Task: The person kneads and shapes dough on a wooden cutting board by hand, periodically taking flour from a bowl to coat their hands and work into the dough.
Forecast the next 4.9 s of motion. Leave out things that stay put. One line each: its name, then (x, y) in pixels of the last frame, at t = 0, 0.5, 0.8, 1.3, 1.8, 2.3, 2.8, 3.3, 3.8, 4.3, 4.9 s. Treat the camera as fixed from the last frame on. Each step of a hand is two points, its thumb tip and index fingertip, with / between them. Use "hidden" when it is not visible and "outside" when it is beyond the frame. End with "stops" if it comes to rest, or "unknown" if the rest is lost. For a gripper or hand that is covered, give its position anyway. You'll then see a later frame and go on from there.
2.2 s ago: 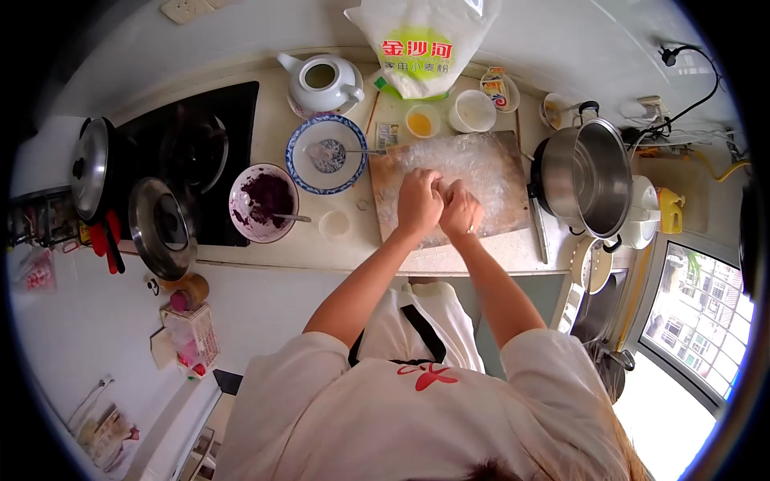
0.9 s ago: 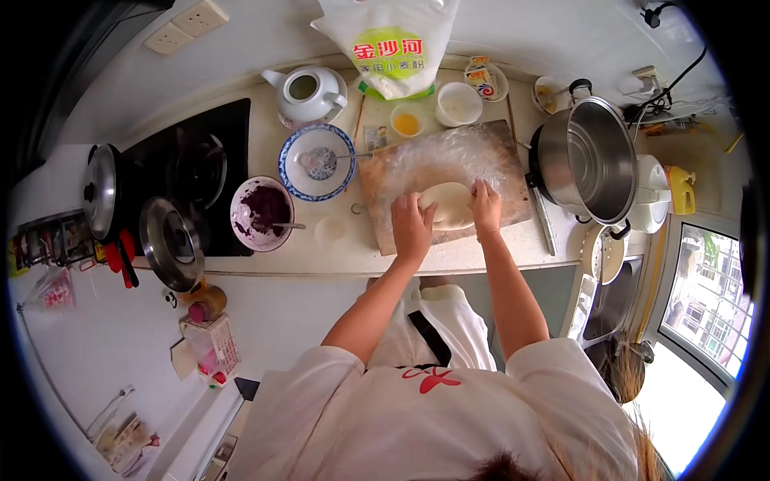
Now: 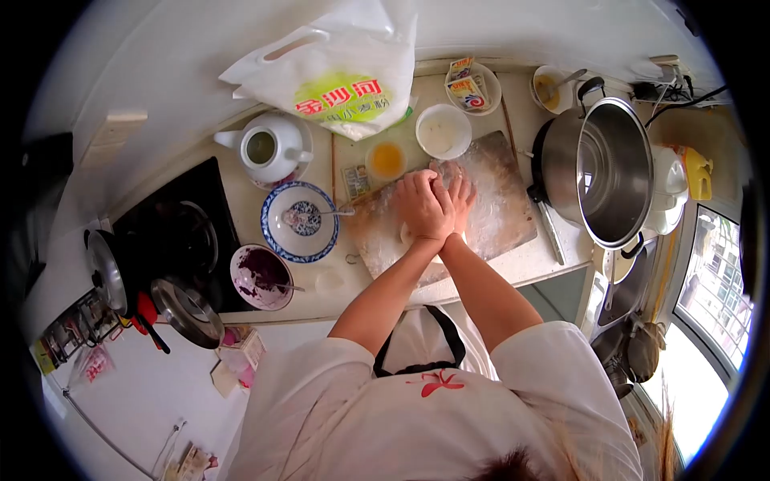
pale dough lump: (428, 221) (440, 233) (423, 256) (438, 239) (438, 222) (438, 244) (418, 254) (437, 207) (444, 228) (440, 259) (443, 243)
left hand: (439, 178)/(433, 178) (432, 234)/(426, 209) (404, 251)/(397, 237) (434, 213)/(422, 201) (434, 186)/(432, 175) (417, 254)/(407, 235) (394, 227)/(384, 213) (476, 178)/(467, 171) (440, 227)/(439, 207) (426, 248)/(413, 240) (447, 217)/(430, 202)
right hand: (427, 189)/(434, 163) (451, 172)/(436, 191) (427, 223)/(438, 230) (415, 220)/(416, 198) (425, 197)/(428, 181) (457, 210)/(455, 221) (396, 237)/(395, 211) (447, 184)/(455, 164) (475, 215)/(473, 212) (449, 216)/(452, 235) (432, 213)/(441, 191)

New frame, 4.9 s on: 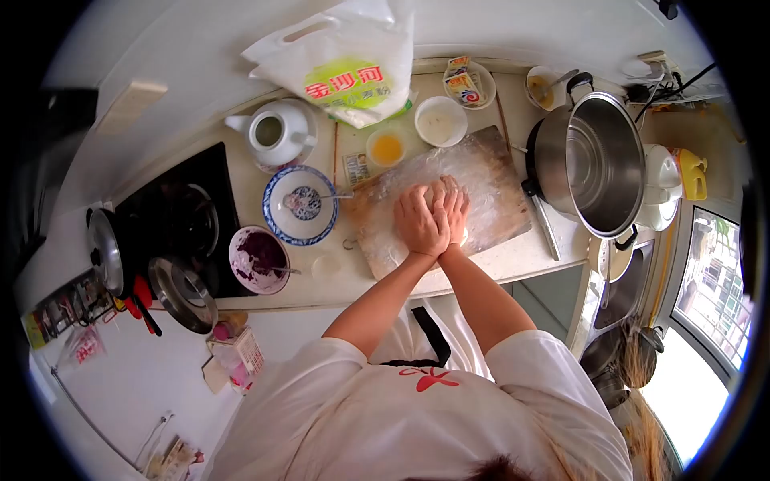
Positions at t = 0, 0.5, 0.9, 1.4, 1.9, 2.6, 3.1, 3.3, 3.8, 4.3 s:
pale dough lump: (438, 228) (439, 203) (444, 236) (418, 235) (421, 216) (432, 218) (428, 255) (425, 254) (427, 269) (387, 255)
wooden cutting board: (440, 202) (440, 202) (440, 202) (440, 202) (440, 202) (440, 202) (430, 222) (430, 223) (431, 228) (429, 233)
left hand: (442, 199)/(426, 186) (460, 174)/(455, 163) (433, 236)/(441, 223) (403, 229)/(399, 226) (437, 183)/(431, 172) (423, 210)/(419, 197) (420, 262)/(412, 246) (412, 259)/(402, 247) (415, 290)/(414, 288) (393, 298)/(398, 293)
right hand: (428, 201)/(437, 180) (448, 169)/(456, 151) (460, 212)/(462, 215) (419, 202)/(432, 216) (426, 185)/(439, 166) (448, 204)/(452, 190) (445, 237)/(444, 227) (438, 250)/(443, 233) (444, 265)/(449, 256) (455, 165)/(450, 155)

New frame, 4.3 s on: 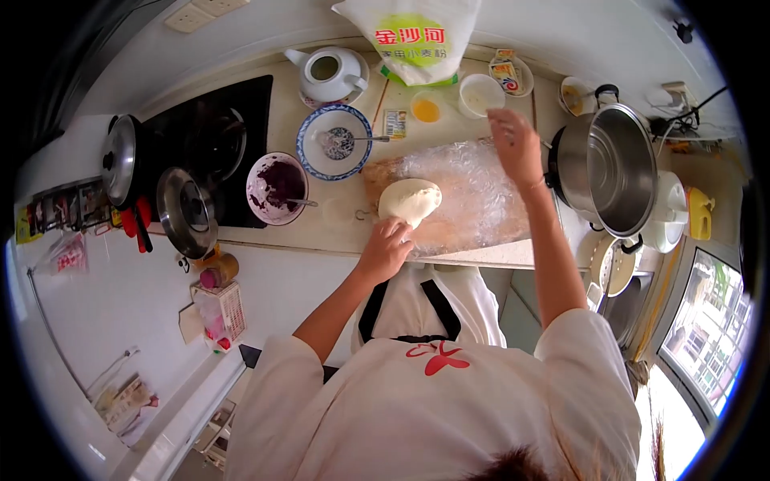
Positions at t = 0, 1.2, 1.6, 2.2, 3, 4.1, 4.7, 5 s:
pale dough lump: (409, 202) (415, 200) (414, 203) (397, 214) (451, 210) (444, 192) (448, 212) (445, 219)
left hand: (406, 247)/(412, 241) (426, 217)/(393, 181) (419, 208)/(403, 194) (391, 223)/(413, 206) (440, 225)/(436, 193) (469, 157)/(459, 133) (435, 205)/(429, 184) (427, 205)/(426, 200)
right hand: (493, 122)/(490, 113) (480, 118)/(478, 113) (480, 197)/(481, 176) (460, 217)/(477, 190) (479, 179)/(470, 176) (447, 159)/(454, 138) (480, 169)/(463, 186) (463, 186)/(462, 203)

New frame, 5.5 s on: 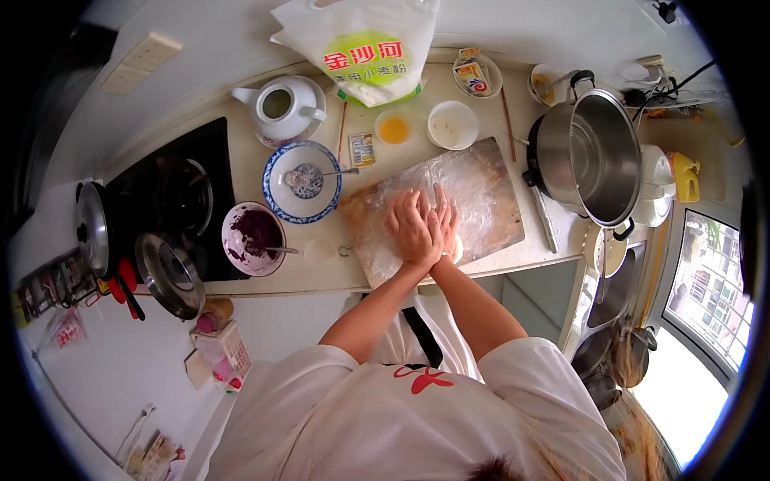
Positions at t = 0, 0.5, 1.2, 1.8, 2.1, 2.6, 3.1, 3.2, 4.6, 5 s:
pale dough lump: (433, 243) (448, 214) (426, 241) (435, 206) (448, 198) (440, 223) (448, 216) (448, 206) (432, 223) (437, 207)
left hand: (432, 210)/(415, 193) (441, 186)/(435, 169) (412, 228)/(403, 227) (474, 163)/(470, 151) (450, 162)/(448, 153) (430, 218)/(416, 201) (455, 188)/(440, 167) (461, 181)/(447, 159) (431, 189)/(413, 177) (457, 154)/(447, 143)
right hand: (415, 214)/(424, 188) (435, 180)/(436, 160) (426, 200)/(435, 200) (438, 186)/(446, 165) (454, 164)/(453, 158) (439, 187)/(450, 204) (429, 196)/(430, 173) (434, 189)/(436, 165) (416, 197)/(424, 170) (438, 162)/(454, 142)

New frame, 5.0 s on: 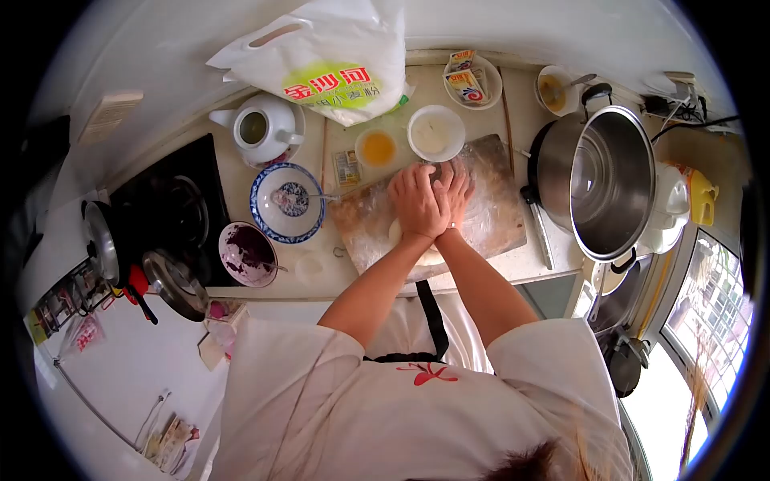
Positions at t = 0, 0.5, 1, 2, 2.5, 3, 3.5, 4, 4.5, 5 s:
pale dough lump: (420, 233) (418, 239) (412, 259) (428, 240) (407, 262) (411, 243) (415, 230) (409, 271) (415, 245) (415, 222)
left hand: (441, 182)/(431, 167) (419, 248)/(388, 216) (387, 235)/(374, 217) (419, 233)/(413, 215) (392, 252)/(390, 237) (421, 207)/(406, 193) (452, 195)/(446, 181) (404, 266)/(406, 246) (408, 216)/(398, 200) (413, 169)/(411, 172)
right hand: (426, 180)/(444, 158) (428, 213)/(426, 206) (394, 233)/(404, 208) (490, 184)/(465, 176) (412, 228)/(422, 242) (402, 216)/(411, 190) (425, 190)/(440, 168) (399, 246)/(407, 245) (396, 220)/(402, 197) (412, 191)/(419, 173)

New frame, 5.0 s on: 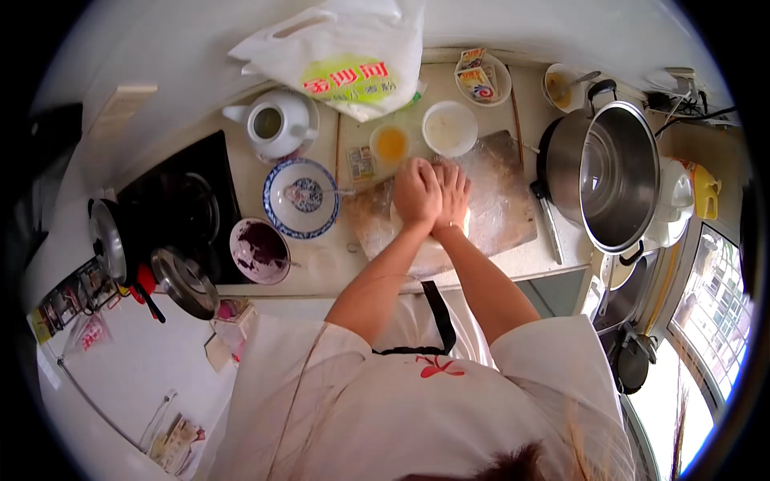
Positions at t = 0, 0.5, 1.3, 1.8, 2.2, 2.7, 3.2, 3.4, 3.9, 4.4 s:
pale dough lump: (430, 216) (434, 228) (433, 237) (432, 222) (442, 230) (419, 258) (431, 224) (434, 219) (438, 237) (420, 248)
left hand: (427, 164)/(425, 167) (425, 236)/(406, 219) (425, 209)/(414, 197) (444, 182)/(433, 174) (431, 227)/(432, 211) (403, 239)/(393, 228) (462, 189)/(442, 171) (472, 178)/(454, 162) (425, 234)/(424, 216) (411, 225)/(405, 203)
right hand: (425, 186)/(432, 168) (457, 197)/(459, 199) (415, 206)/(432, 179) (430, 185)/(444, 158) (469, 201)/(472, 202) (411, 230)/(431, 202) (436, 192)/(442, 169) (444, 181)/(454, 160) (460, 212)/(455, 222) (417, 220)/(438, 200)

